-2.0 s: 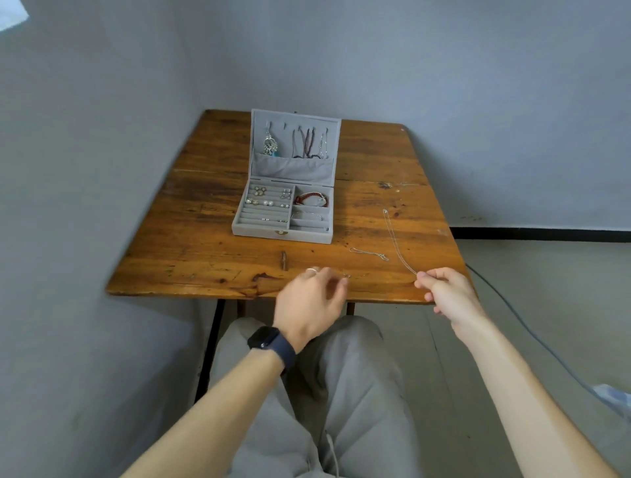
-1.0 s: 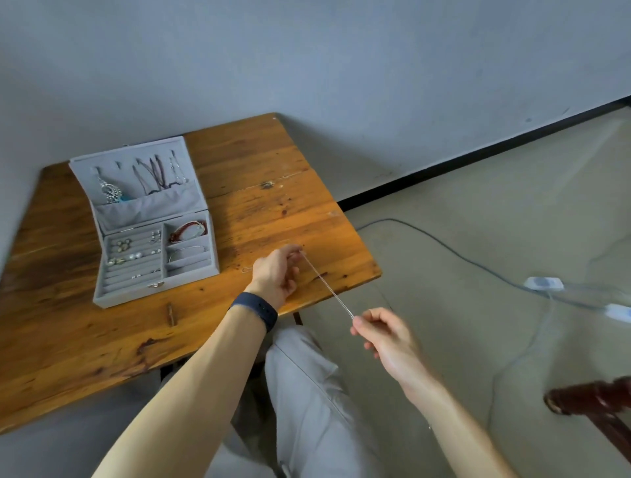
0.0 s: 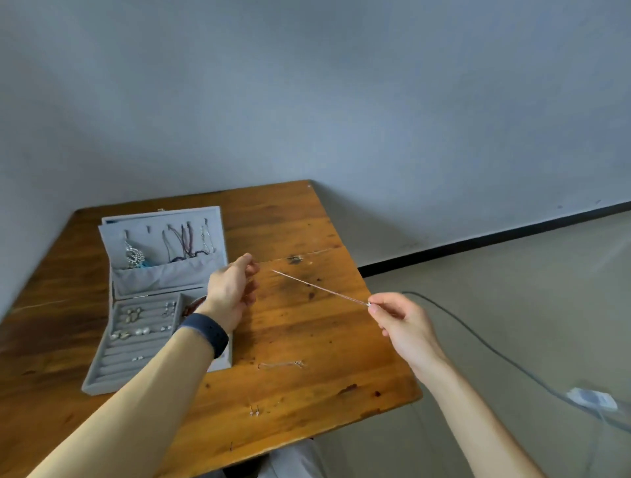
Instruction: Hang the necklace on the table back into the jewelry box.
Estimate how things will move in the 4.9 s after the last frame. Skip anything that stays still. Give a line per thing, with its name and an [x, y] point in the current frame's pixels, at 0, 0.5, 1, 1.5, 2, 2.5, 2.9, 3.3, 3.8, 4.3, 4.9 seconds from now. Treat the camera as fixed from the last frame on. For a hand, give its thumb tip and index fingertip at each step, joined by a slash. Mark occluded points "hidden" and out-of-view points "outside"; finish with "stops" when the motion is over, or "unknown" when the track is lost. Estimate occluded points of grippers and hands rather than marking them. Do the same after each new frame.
long silver pendant necklace: [319, 288] [311, 246] [291, 240] stops
short thin silver chain: [282, 365] [282, 365] [282, 365] [282, 365] [282, 365] [282, 365] [282, 365] [281, 370] [320, 382] [343, 291] [300, 238]
left hand: [250, 257]/[257, 266] [256, 234]/[257, 235] [243, 235]/[236, 235] [251, 239]/[249, 233] [276, 314]/[280, 297] [216, 425]/[218, 390] [214, 432]/[212, 398] [214, 432]/[212, 396] [224, 415]/[225, 378] [295, 298]/[296, 275] [300, 273]/[293, 255]
right hand: [374, 306]/[369, 298] [353, 239]/[353, 235] [332, 227]/[331, 225] [338, 234]/[336, 227] [328, 332]/[321, 316] [310, 412]/[311, 391] [303, 379]/[305, 376] [304, 372]/[309, 370] [331, 359]/[332, 344] [350, 271]/[348, 261] [306, 221]/[306, 216]

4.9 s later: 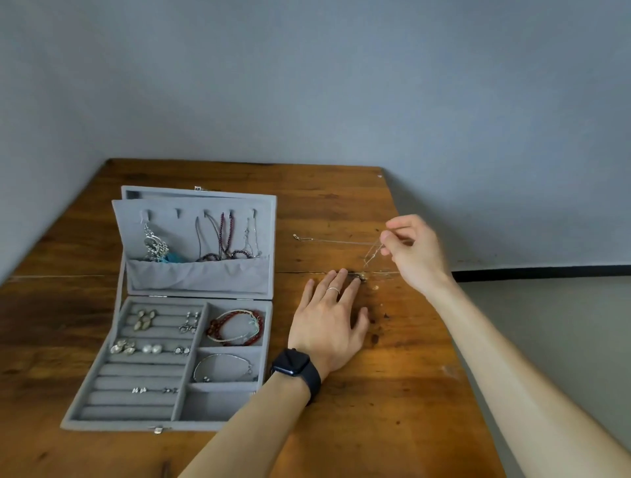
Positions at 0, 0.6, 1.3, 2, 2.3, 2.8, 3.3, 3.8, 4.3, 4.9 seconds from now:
short thin silver chain: [373, 253] [397, 263] stops
small stud earring: outside outside outside outside outside outside [311, 472] [401, 313] [408, 279] [403, 280]
small stud earring: outside outside outside outside outside outside outside [434, 324] [414, 278] [409, 279]
left hand: [366, 304]/[356, 273] [367, 304]/[358, 272] [347, 372]/[355, 334] outside outside/[221, 477] outside [302, 474]/[301, 453] [401, 308]/[398, 306] [408, 275]/[402, 272] [373, 268]/[379, 252]
right hand: [385, 233]/[386, 226] [425, 253]/[423, 254] [408, 416]/[406, 391] outside outside outside outside [437, 329]/[430, 328] [418, 280]/[415, 274] [421, 284]/[418, 273]

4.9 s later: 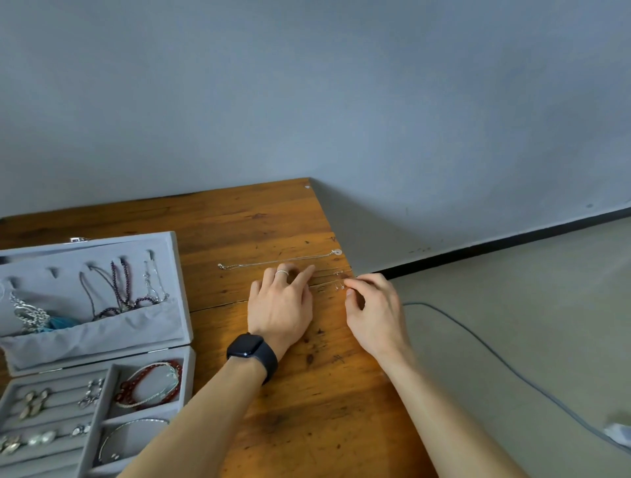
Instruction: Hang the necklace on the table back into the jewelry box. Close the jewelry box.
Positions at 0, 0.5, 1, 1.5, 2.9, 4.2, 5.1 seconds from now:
gray jewelry box: [94, 365] [94, 365] [94, 365] [94, 365] [70, 405] [75, 455] [68, 464]
left hand: [303, 284]/[307, 266] [302, 290]/[295, 271] [298, 306]/[285, 280] [172, 466]/[180, 407] outside outside/[6, 438] outside/[12, 440]
right hand: [351, 290]/[349, 279] [350, 292]/[348, 280] [347, 319]/[353, 298] outside/[253, 446] [164, 439]/[192, 388] outside/[180, 433] outside/[174, 450]

